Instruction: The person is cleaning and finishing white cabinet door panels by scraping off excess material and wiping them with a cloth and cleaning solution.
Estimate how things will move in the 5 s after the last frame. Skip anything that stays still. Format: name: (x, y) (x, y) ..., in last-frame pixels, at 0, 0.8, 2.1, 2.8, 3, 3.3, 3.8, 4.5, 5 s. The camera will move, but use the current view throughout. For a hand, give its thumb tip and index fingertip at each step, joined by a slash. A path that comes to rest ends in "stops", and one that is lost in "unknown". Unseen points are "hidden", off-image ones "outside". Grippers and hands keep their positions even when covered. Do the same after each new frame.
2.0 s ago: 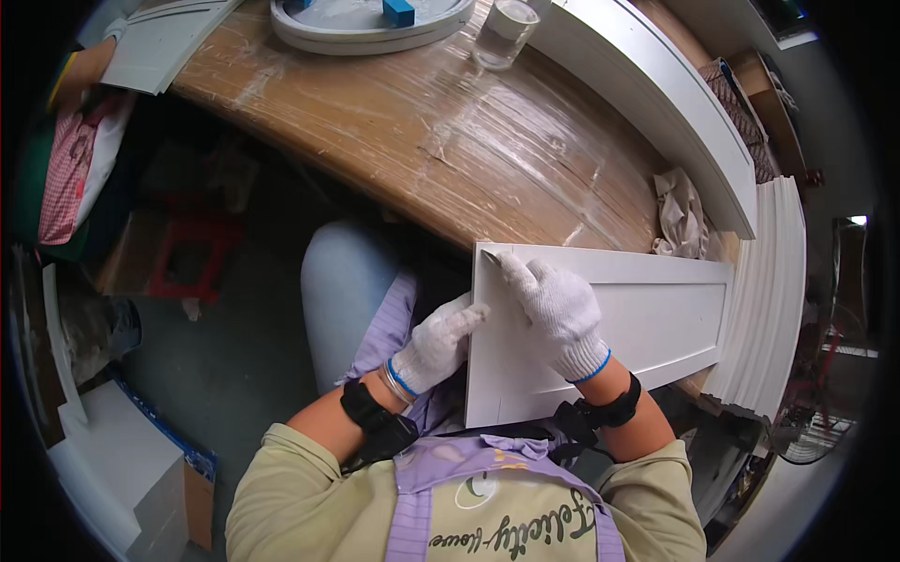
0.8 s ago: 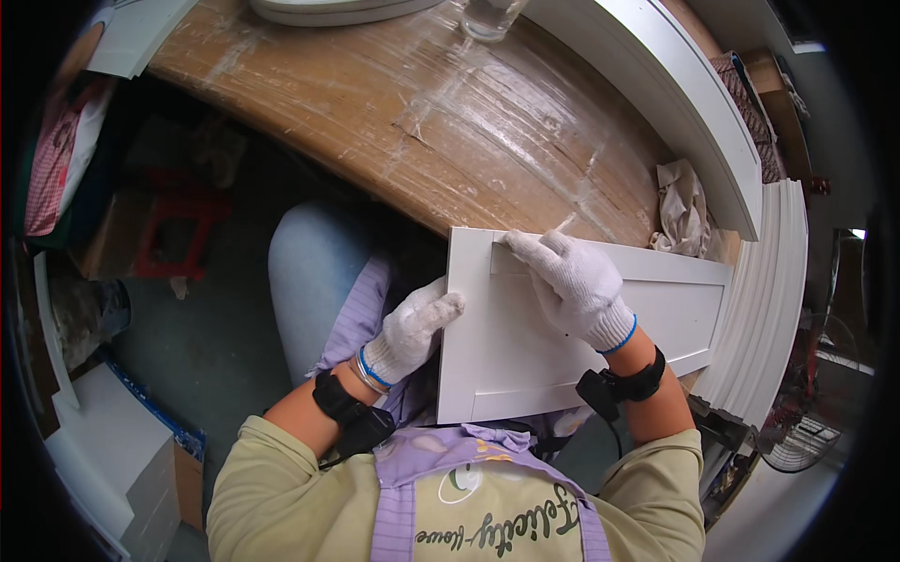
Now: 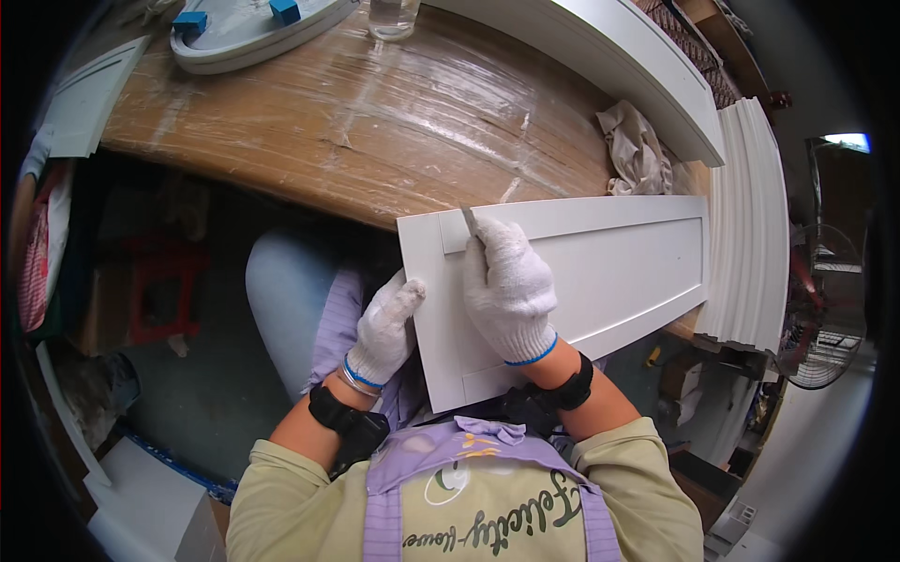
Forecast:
white cabinet door panel: (579, 284) (579, 284) (531, 291) (495, 292) (493, 294) (466, 272) (435, 263) (553, 259) (566, 261)
small metal scraper blade: (470, 221) (431, 224) (544, 217) (642, 202) (639, 192) (683, 227) (661, 212) (659, 243) (658, 228)
left hand: (413, 280)/(442, 257) (411, 277)/(438, 253) (305, 298)/(330, 276) (276, 310)/(304, 291) (275, 309)/(305, 289) (257, 244)/(270, 242) (247, 197)/(246, 213) (571, 223)/(591, 170) (587, 228)/(600, 186)
right hand: (476, 241)/(475, 218) (446, 247)/(442, 231) (552, 243)/(554, 227) (643, 218)/(642, 216) (637, 218)/(637, 212) (683, 235)/(683, 236) (663, 229)/(662, 220) (666, 256)/(668, 247) (668, 236)/(670, 229)

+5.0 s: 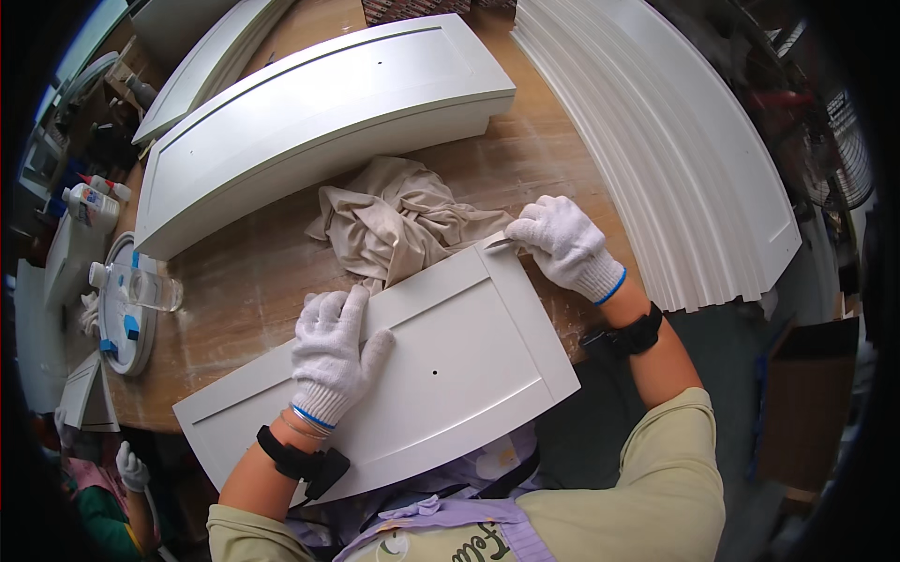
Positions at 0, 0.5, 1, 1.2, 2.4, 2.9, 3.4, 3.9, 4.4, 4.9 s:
small metal scraper blade: (501, 243) (508, 277) (548, 368) (570, 366) (566, 381) (566, 372) (596, 339) (605, 361) (501, 274) (507, 304)
left hand: (381, 336)/(360, 292) (377, 326)/(359, 283) (373, 323)/(354, 284) stops
right hand: (526, 237)/(517, 232) (547, 281)/(519, 271) (583, 360)/(555, 358) (597, 363)/(575, 364) (593, 375)/(576, 371) (595, 373)/(581, 369) (610, 361)/(607, 340) (604, 357)/(593, 359) (529, 276)/(515, 265) (543, 292)/(510, 288)

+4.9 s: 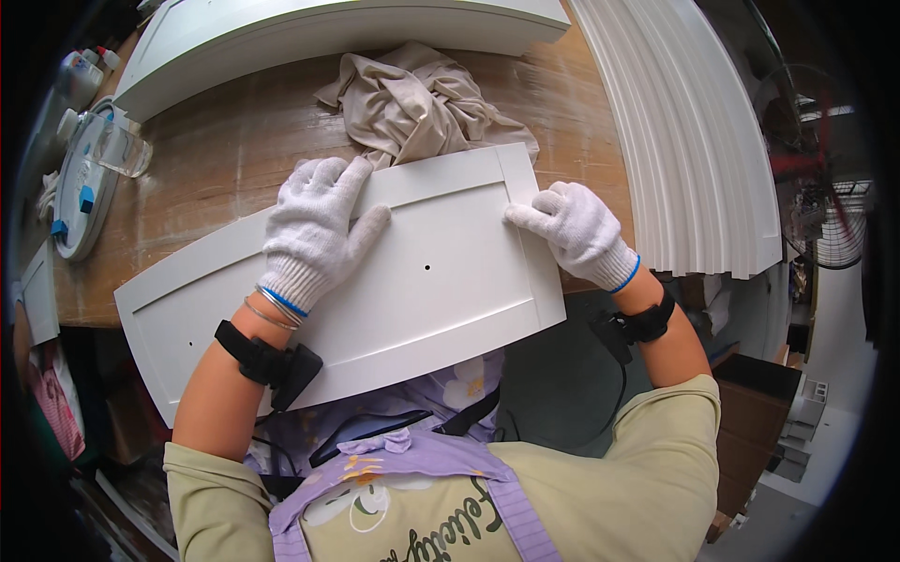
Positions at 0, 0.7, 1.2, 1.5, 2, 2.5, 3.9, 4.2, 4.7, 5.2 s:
white cabinet door panel: (326, 292) (330, 290) (330, 291) (329, 290) (333, 287) (331, 287) (316, 287) (304, 294) (161, 240) hidden
small metal scraper blade: (506, 219) (522, 255) (531, 292) (533, 315) (530, 290) (535, 321) (556, 219) (549, 209) (496, 248) (425, 232)
left hand: (376, 212)/(363, 163) (374, 208)/(359, 159) (372, 205)/(357, 157) (371, 204)/(355, 159) (368, 200)/(355, 154) (368, 200)/(355, 157) (328, 431)/(342, 403) (269, 376)/(291, 349) unknown
right hand: (545, 216)/(514, 204) (551, 263)/(525, 251) (557, 293)/(535, 280) (558, 310)/(535, 298) (557, 306)/(536, 291) (562, 323)/(540, 311) (572, 189)/(563, 188) (555, 186)/(547, 187) (495, 245)/(479, 228) (451, 257)/(431, 230)

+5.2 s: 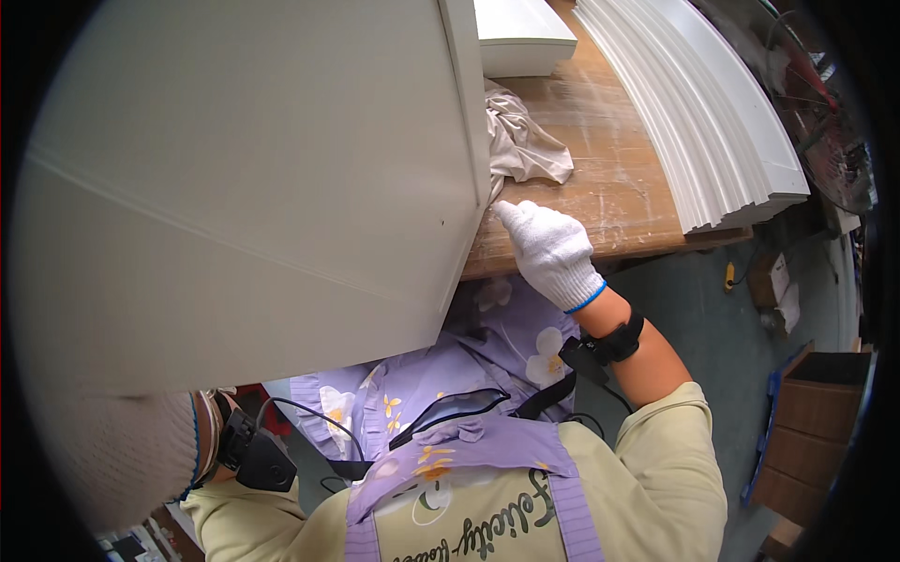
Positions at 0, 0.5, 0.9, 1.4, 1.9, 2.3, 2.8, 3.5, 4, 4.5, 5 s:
small metal scraper blade: (495, 208) (487, 210) (488, 205) (489, 206) (489, 206) (485, 215) (462, 284) (457, 296) (459, 285) (456, 307) (557, 84)
right hand: (518, 227)/(500, 205) (513, 229)/(492, 207) (516, 221)/(497, 200) (517, 222)/(498, 201) (518, 223)/(499, 200) (512, 232)/(501, 214) (493, 309)/(483, 291) (488, 319)/(475, 300) (491, 306)/(478, 289) (493, 315)/(477, 296) (562, 101)/(563, 89)

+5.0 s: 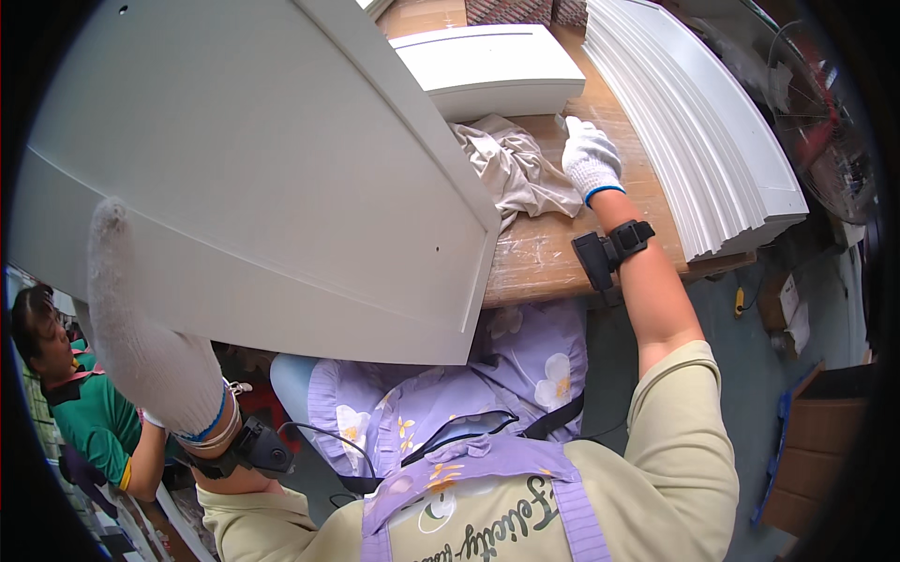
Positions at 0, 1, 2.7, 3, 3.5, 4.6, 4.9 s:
white cabinet door panel: hidden (368, 294) (427, 306) (426, 305) (427, 303) (457, 269) (450, 268)
small metal scraper blade: (561, 122) (562, 144) stops
beige cloth: (515, 169) (696, 240) (543, 232) (549, 234) (690, 357) (362, 307) (424, 271)
right hand: (566, 138)/(567, 126) (723, 202)/(711, 182) (572, 252)/(570, 232) (572, 282)/(564, 260) (708, 324)/(706, 312) (403, 273)/(390, 253) (463, 271)/(471, 224)

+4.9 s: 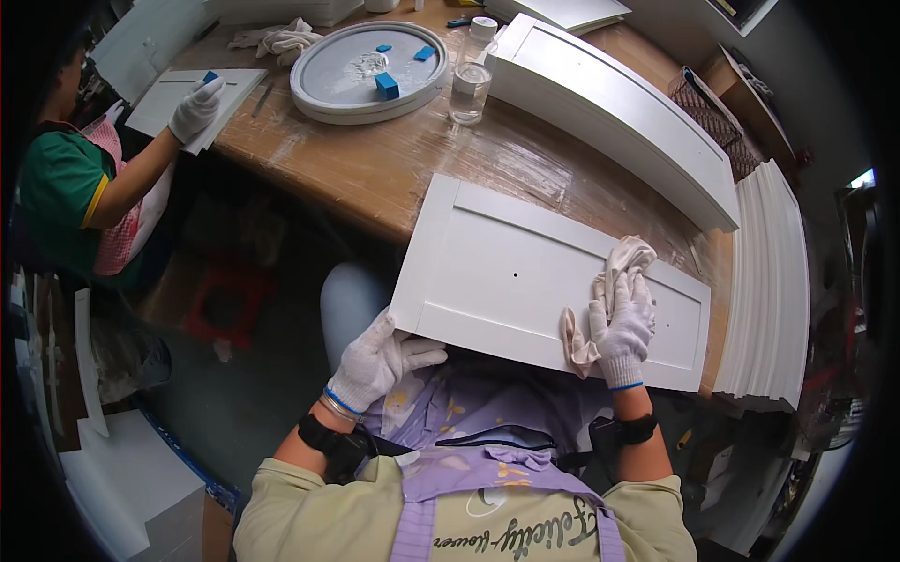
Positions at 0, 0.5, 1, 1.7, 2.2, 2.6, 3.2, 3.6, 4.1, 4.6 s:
white cabinet door panel: (570, 291) (565, 286) (564, 296) (562, 286) (564, 274) (575, 273) (577, 287) stops
beige cloth: (607, 298) (472, 378) (465, 237) (422, 344) (558, 321) (602, 325) (662, 348) (661, 346) (657, 346) (664, 349)
clear plastic bottle with white cap: (471, 81) (471, 81) (471, 81) (471, 81) (471, 81) (471, 81) (453, 87) (471, 100) (435, 159) (466, 164)
left hand: (389, 311)/(422, 303) (363, 296)/(413, 287) (393, 294)/(431, 292) (381, 291)/(416, 276) (392, 286)/(423, 268) (398, 266)/(414, 249) (467, 88)/(417, 54) (462, 121)/(456, 70) (443, 163)/(472, 149) (473, 167)/(496, 154)
right hand: (593, 305)/(623, 275) (462, 351)/(431, 343) (446, 180)/(451, 158) (425, 367)/(407, 353) (558, 292)/(566, 272) (621, 277)/(623, 259) (667, 317)/(672, 295) (671, 315)/(677, 292) (670, 312)/(674, 289) (687, 317)/(694, 296)

